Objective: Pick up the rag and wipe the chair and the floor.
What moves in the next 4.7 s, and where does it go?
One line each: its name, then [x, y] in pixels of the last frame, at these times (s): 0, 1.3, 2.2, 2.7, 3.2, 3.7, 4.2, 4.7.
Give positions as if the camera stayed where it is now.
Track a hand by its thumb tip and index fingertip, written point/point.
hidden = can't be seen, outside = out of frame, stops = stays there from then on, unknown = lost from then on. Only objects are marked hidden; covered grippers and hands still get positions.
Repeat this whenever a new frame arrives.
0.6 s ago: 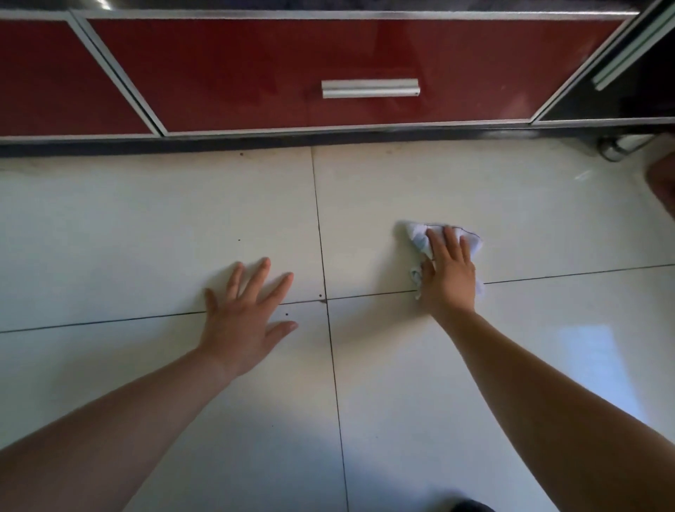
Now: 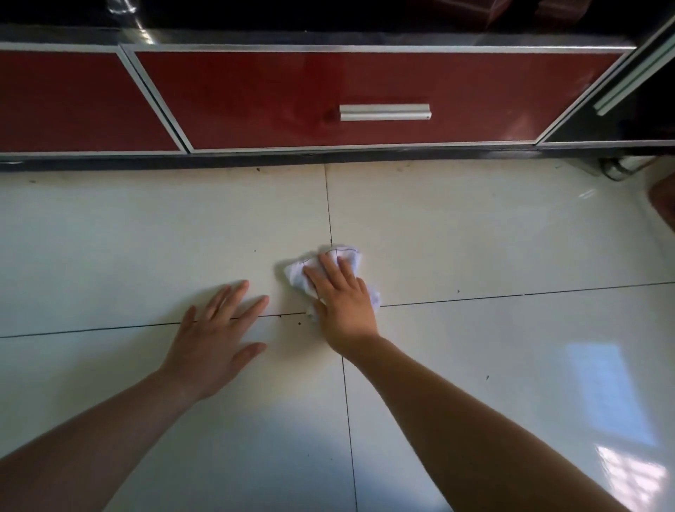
white and pale blue rag: [331, 279] [108, 335] hidden hidden hidden hidden hidden hidden
left hand: [261, 347]/[261, 309] [7, 425]/[4, 375] unknown
right hand: [315, 300]/[307, 269] [98, 365]/[70, 341] unknown

